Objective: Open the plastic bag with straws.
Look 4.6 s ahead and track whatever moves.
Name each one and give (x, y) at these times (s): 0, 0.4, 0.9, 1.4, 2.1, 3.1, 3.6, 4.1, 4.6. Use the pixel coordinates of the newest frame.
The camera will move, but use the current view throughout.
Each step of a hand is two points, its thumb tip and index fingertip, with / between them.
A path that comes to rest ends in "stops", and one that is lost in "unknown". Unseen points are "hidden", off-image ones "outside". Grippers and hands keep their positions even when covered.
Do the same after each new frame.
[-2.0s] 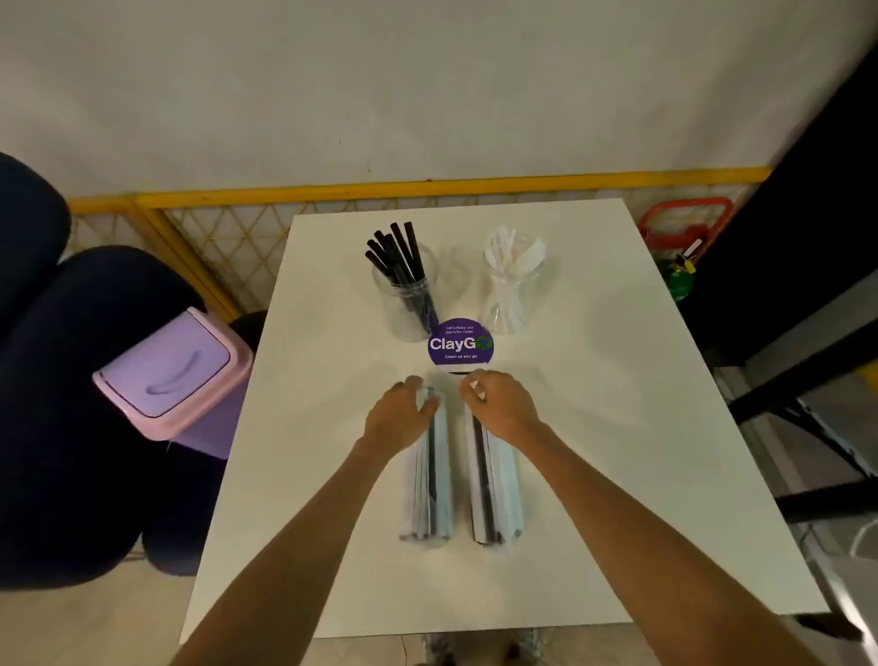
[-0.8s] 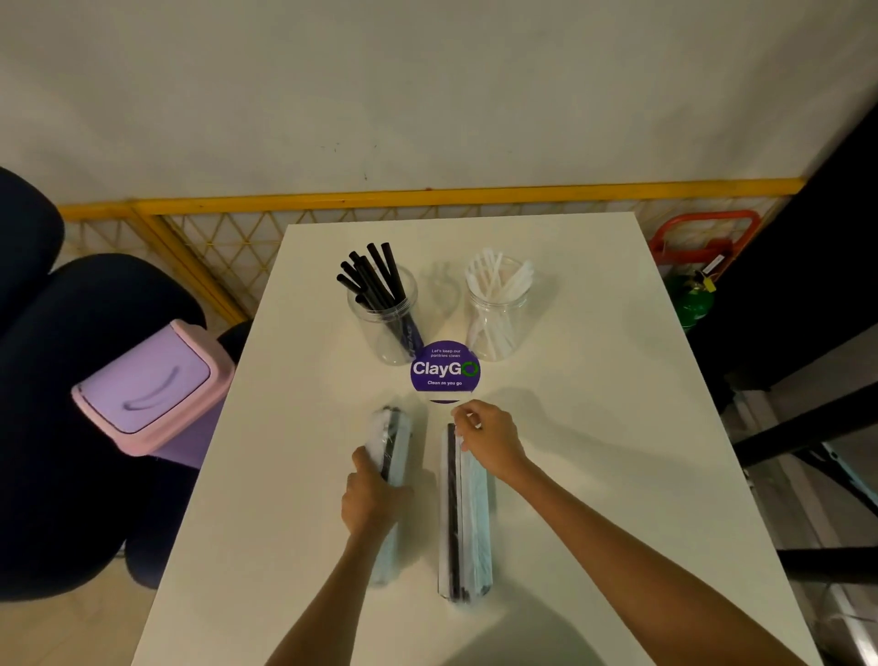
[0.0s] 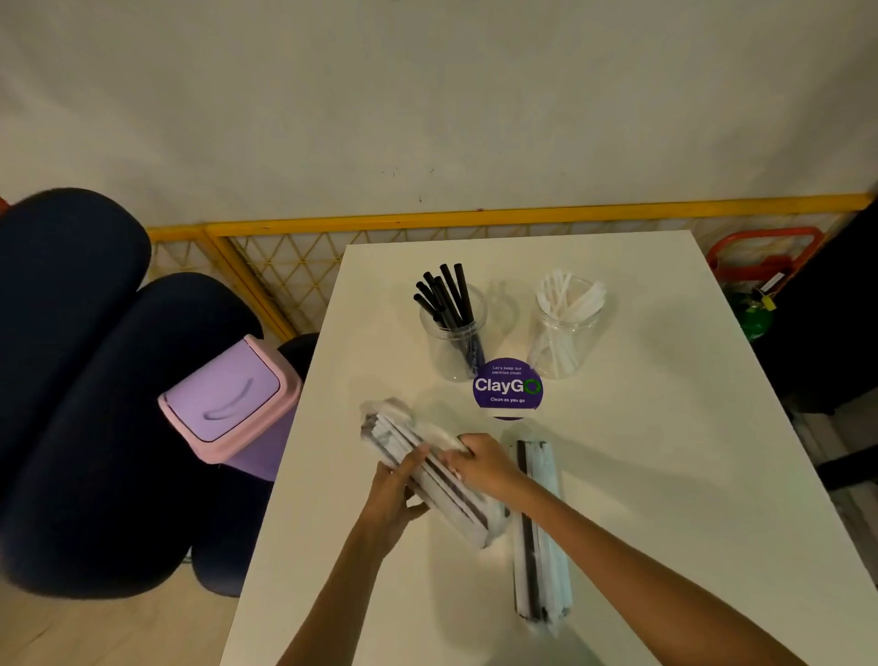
clear plastic bag of straws: (434, 474) (419, 486) (406, 481) (419, 454) (412, 457) (401, 468) (395, 474) (397, 479) (392, 488)
left hand: (436, 449)/(430, 442) (427, 456)/(430, 457) (409, 464)/(404, 462) (421, 461)/(404, 468) (391, 422)/(387, 411) (380, 434)/(384, 415) (354, 404)/(360, 419) (391, 437)/(379, 438) (365, 402)/(360, 413)
right hand: (440, 449)/(445, 464) (417, 447)/(426, 453) (419, 452)/(437, 434) (411, 387)/(423, 412) (412, 401)/(414, 408) (453, 328)/(423, 354) (409, 419)/(421, 399) (444, 369)/(427, 330) (401, 385)/(421, 391)

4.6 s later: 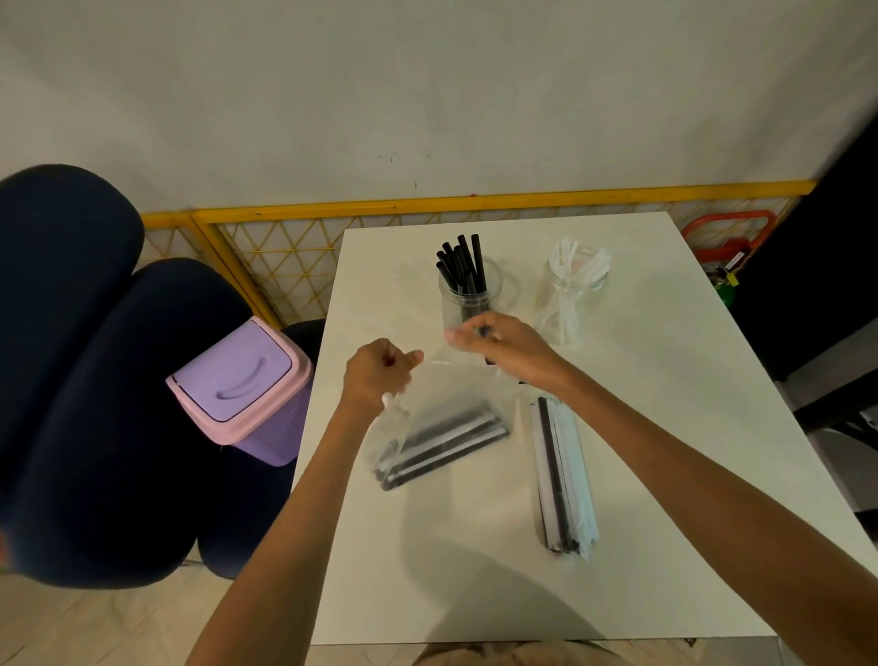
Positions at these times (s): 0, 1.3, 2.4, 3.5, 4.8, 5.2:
clear plastic bag of straws: (440, 433) (436, 412) (441, 413) (429, 416) (438, 419) (443, 418)
left hand: (405, 358)/(404, 366) (368, 399)/(369, 405) (371, 426)/(374, 431) (372, 413)/(328, 421) (359, 440)/(363, 438) (404, 435)/(393, 414)
right hand: (450, 333)/(462, 342) (507, 345)/(508, 345) (501, 349)/(512, 349) (477, 395)/(493, 362) (503, 356)/(493, 364) (504, 365)/(501, 365)

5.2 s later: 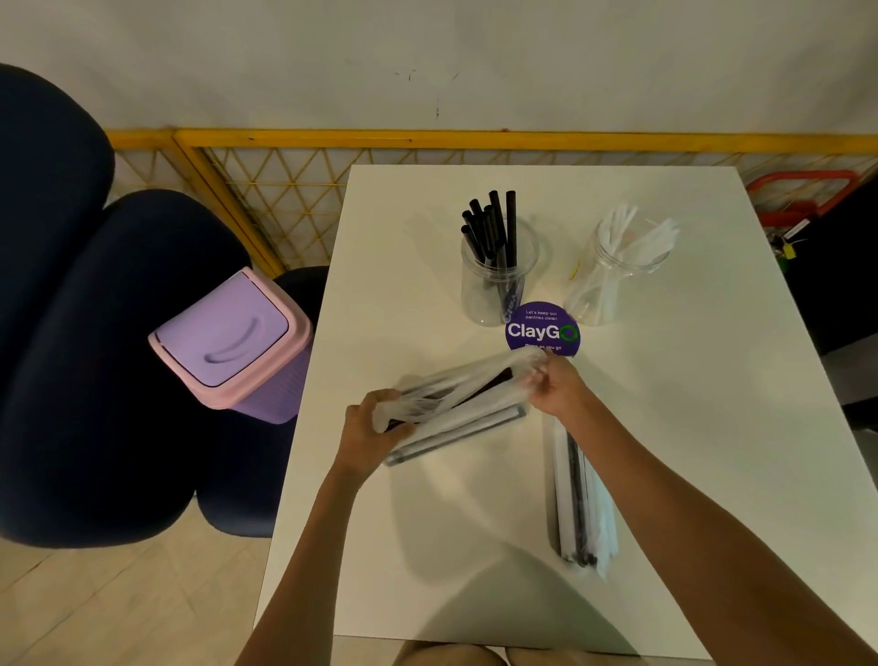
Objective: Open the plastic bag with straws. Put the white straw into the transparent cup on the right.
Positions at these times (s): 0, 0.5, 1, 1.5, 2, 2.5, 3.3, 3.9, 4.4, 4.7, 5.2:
clear plastic bag of straws: (456, 405) (450, 417) (450, 416) (459, 416) (441, 409) (448, 410) (486, 419) (486, 409) stops
bunch of black and white straws: hidden hidden hidden hidden hidden hidden (483, 348) (568, 313) (641, 325) (658, 329) (701, 324)
white wrapped straw: hidden hidden hidden hidden hidden hidden hidden hidden hidden (634, 321) (654, 314)
left hand: (412, 424)/(400, 399) (351, 403)/(368, 420) (367, 437)/(388, 420) (411, 407)/(421, 396) (485, 401)/(481, 373) (489, 398)/(480, 380) (511, 307)/(501, 308) (581, 246)/(583, 264) (634, 255)/(625, 283) (629, 269)/(632, 287) (649, 263)/(651, 271)
right hand: (529, 348)/(526, 349) (501, 364)/(530, 340) (523, 391)/(513, 359) (511, 394)/(509, 343) (514, 373)/(508, 324) (518, 370)/(513, 322) (538, 336)/(526, 311) (551, 311)/(542, 342) (620, 321)/(601, 330) (641, 322)/(628, 341) (678, 317)/(663, 335)

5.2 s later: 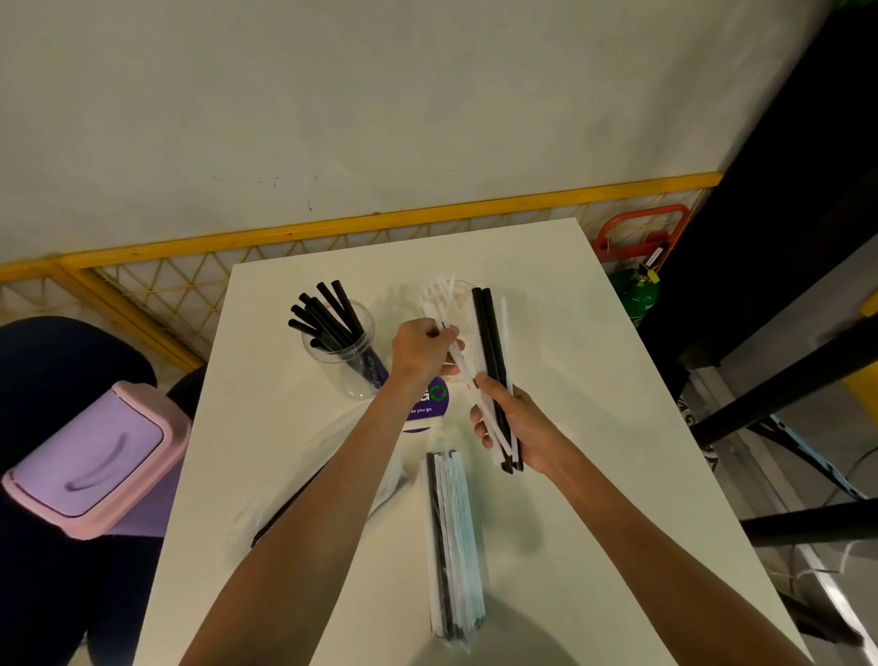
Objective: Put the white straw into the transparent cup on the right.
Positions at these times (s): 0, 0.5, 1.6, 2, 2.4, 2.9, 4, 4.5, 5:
bunch of black and white straws: (495, 379) (543, 350) (516, 346) (516, 353) (521, 350) (530, 356) (499, 354) (432, 368) (402, 373)
white wrapped straw: (466, 373) (426, 238) hidden hidden hidden hidden hidden hidden hidden
few white wrapped straws: hidden hidden hidden (494, 347) (486, 337) (433, 245) hidden hidden hidden
black straw: hidden hidden hidden hidden hidden hidden hidden (393, 356) (280, 283)
left hand: (452, 329)/(456, 336) (400, 186)/(360, 140) (477, 278)/(469, 265) (494, 308)/(483, 317) (481, 295)/(477, 296) (419, 198)/(380, 156) (446, 280)/(444, 262) (368, 303)/(364, 299) (259, 250)/(214, 202)
right hand: (475, 376)/(467, 393) (516, 351)/(511, 358) (491, 347)/(473, 346) (490, 353)/(472, 353) (494, 350)/(475, 354) (504, 356)/(488, 354) (474, 351)/(459, 359) (402, 368)/(386, 381) (390, 362)/(363, 371)

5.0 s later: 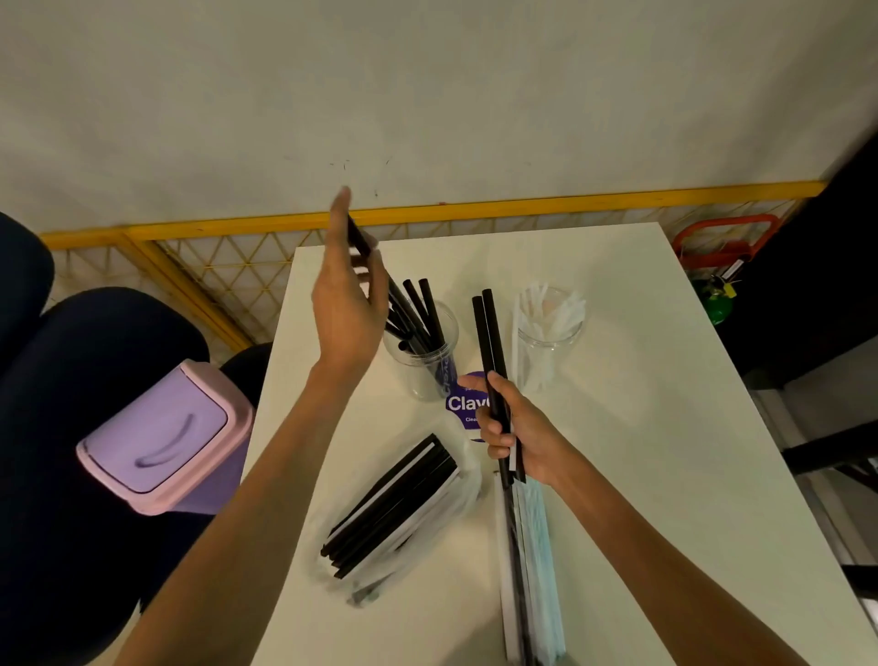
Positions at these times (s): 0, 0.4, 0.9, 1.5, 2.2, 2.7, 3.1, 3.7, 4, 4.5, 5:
bunch of black and white straws: (498, 387) (490, 382) (474, 381) (487, 376) (487, 378) (471, 370) hidden hidden hidden hidden hidden
black straw: hidden hidden hidden (401, 291) (415, 329) hidden hidden hidden hidden hidden hidden
black straw: hidden hidden hidden hidden hidden hidden (438, 331) (416, 312) hidden hidden hidden
left hand: (372, 247)/(333, 192) (411, 312)/(420, 289) (412, 304)/(411, 284) (356, 219)/(341, 198) (415, 310)/(419, 295) (425, 292)/(420, 273) (405, 261)/(388, 238) (405, 267)/(401, 233) (424, 308)/(427, 293) (431, 292)/(431, 270) (480, 311)/(469, 276)
right hand: (486, 375)/(455, 382) (475, 373)/(452, 370) (459, 371)/(435, 369) (462, 371)/(441, 382) (478, 361)/(448, 365) (464, 353)/(433, 351) (468, 355)/(439, 359) (487, 364)/(472, 376) (480, 363)/(463, 374) (470, 362)/(452, 372) (489, 367)/(470, 371)

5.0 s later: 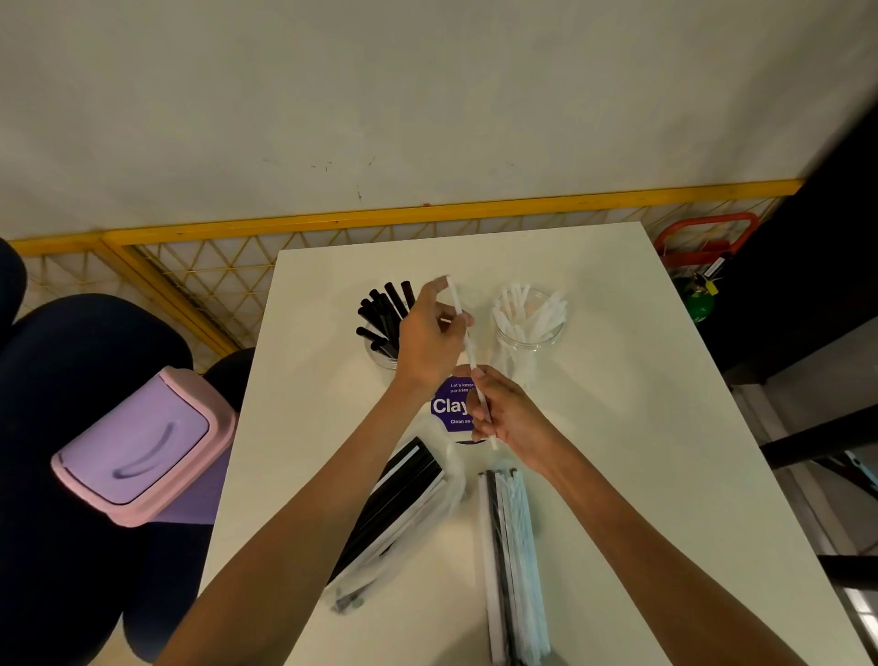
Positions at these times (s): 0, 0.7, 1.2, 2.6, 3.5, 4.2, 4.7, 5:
clear plastic bag of straws: (391, 519) (391, 519) (391, 519) (385, 507) (378, 510) (376, 517) (378, 545) (378, 545)
white wrapped straw: (472, 361) (531, 293) hidden hidden hidden hidden hidden hidden
bunch of black and white straws: hidden hidden hidden hidden hidden (392, 496) (362, 444) (431, 415)
left hand: (458, 314)/(448, 279) (532, 259)/(534, 226) (550, 311)/(542, 292) (380, 487)/(375, 456) (414, 509)/(398, 479) (400, 507)/(390, 498) (396, 413)/(389, 440) (464, 380)/(462, 391)
right hand: (468, 369)/(449, 374) (573, 371)/(562, 361) (575, 369)/(562, 361) (423, 435)/(416, 423) (433, 441)/(425, 429) (436, 437)/(428, 424) (406, 430)/(408, 428) (413, 418)/(397, 435)

